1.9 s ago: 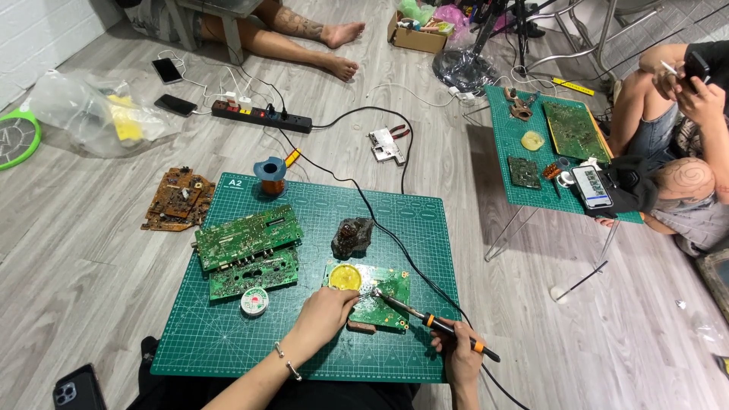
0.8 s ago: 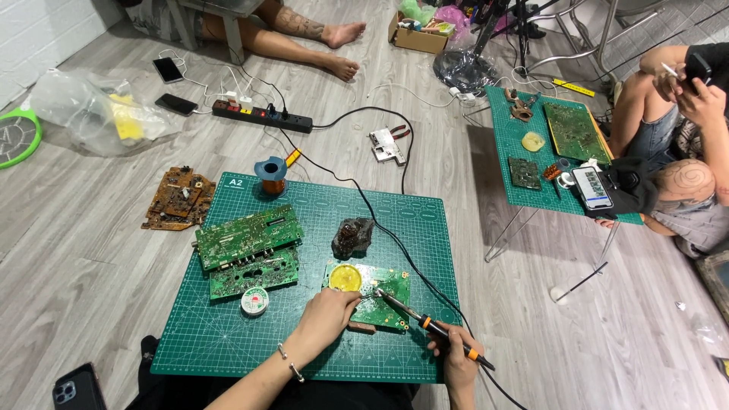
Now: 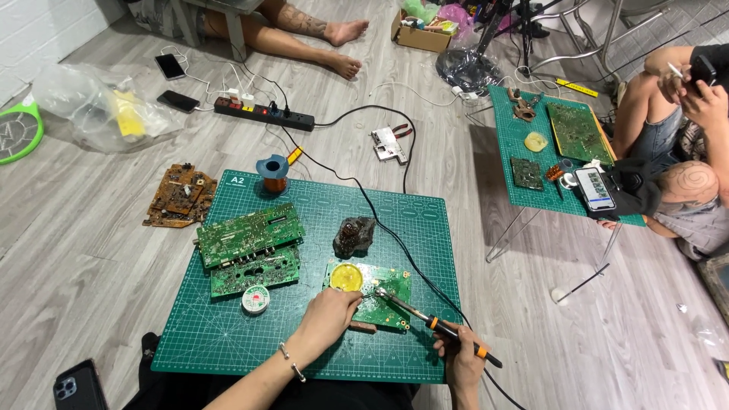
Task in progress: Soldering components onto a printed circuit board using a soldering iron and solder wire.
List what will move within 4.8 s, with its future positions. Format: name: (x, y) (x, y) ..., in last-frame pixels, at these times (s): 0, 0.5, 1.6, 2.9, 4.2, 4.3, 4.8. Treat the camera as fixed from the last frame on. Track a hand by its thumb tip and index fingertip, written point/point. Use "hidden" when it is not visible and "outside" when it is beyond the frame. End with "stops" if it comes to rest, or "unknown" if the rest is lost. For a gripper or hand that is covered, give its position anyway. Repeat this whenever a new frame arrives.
right hand: (463, 328)/(445, 322) (457, 326)/(441, 322) (458, 323)/(440, 322) (440, 333)/(434, 325) (451, 328)/(440, 322) stops

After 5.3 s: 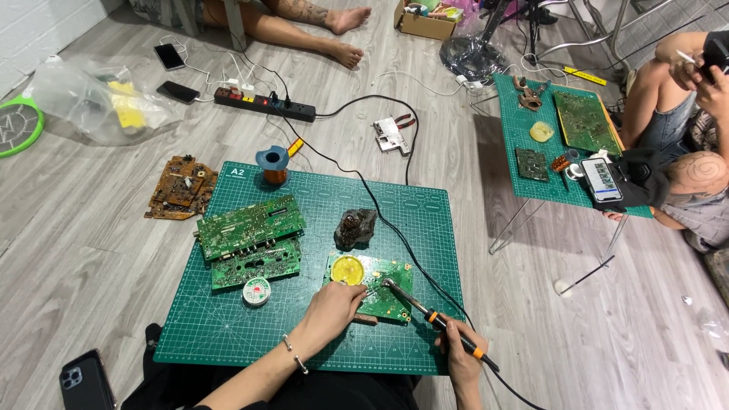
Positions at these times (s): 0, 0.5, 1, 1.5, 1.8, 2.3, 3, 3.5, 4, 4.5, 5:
orange and black soldering iron: (435, 319) (434, 320) (433, 320) (431, 321) (422, 329) (439, 323) (436, 315) (436, 314) (433, 314) stops
right hand: (448, 322)/(440, 318) (445, 324)/(438, 318) (444, 325)/(438, 318) (440, 329)/(436, 319) (430, 343)/(428, 329) (453, 331)/(444, 320) (450, 321)/(440, 311) (451, 320)/(441, 310) (448, 321)/(439, 312) stops

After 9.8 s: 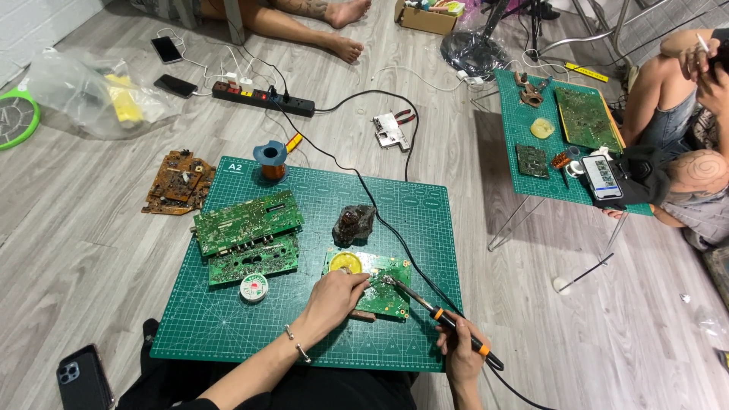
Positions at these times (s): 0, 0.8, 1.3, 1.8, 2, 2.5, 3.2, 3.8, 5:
orange and black soldering iron: (442, 315) (441, 315) (441, 315) (439, 313) (440, 315) (442, 315) (440, 321) (425, 324) (417, 333)
left hand: (365, 284)/(367, 278) (363, 284)/(365, 278) (363, 286)/(365, 278) (361, 296)/(368, 287) (362, 295)/(368, 286) (364, 296)/(369, 287) (371, 294)/(375, 285) stops
right hand: (460, 321)/(446, 312) (460, 320)/(448, 311) (460, 319)/(447, 311) (458, 319)/(445, 310) (458, 319)/(445, 311) (462, 318)/(448, 311) (459, 327)/(448, 316) (435, 335)/(432, 321) (423, 350)/(424, 333)

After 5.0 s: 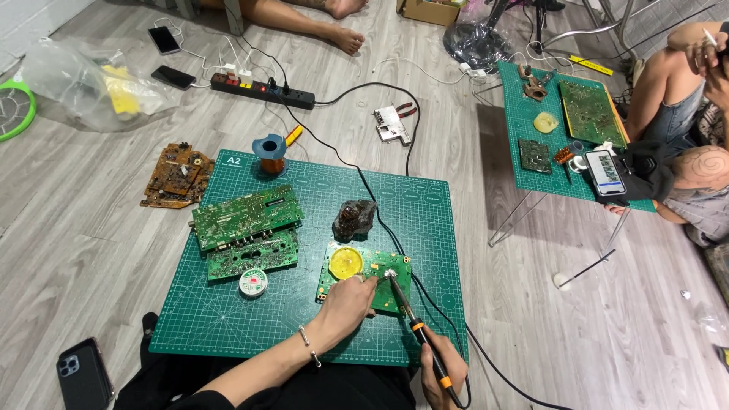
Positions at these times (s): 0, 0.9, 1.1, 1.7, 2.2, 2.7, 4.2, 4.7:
orange and black soldering iron: (418, 329) (416, 332) (414, 328) (414, 330) (414, 331) (432, 324) (441, 319) (436, 319)
right hand: (423, 347)/(424, 329) (419, 350)/(422, 331) (415, 346)/(420, 327) (415, 348)/(419, 331) (416, 349)/(419, 330) (443, 338)/(438, 323) (461, 328)/(447, 314) (458, 327)/(442, 317)

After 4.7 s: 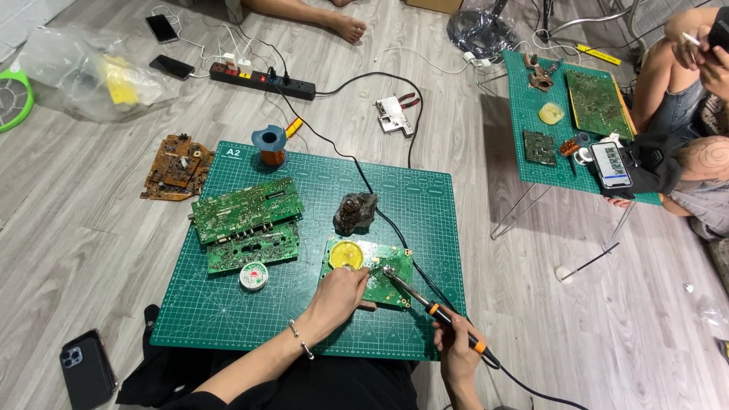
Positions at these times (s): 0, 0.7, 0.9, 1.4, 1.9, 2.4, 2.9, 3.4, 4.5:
orange and black soldering iron: (436, 311) (442, 313) (443, 312) (443, 313) (447, 309) (423, 312) (417, 315) (420, 323) (423, 326)
right hand: (458, 319)/(442, 308) (465, 319)/(449, 309) (466, 318)/(450, 309) (466, 317)/(448, 309) (468, 316)/(452, 305) (434, 324)/(430, 310) (423, 331)/(424, 315) (424, 340)/(426, 322) (428, 344)/(430, 327)

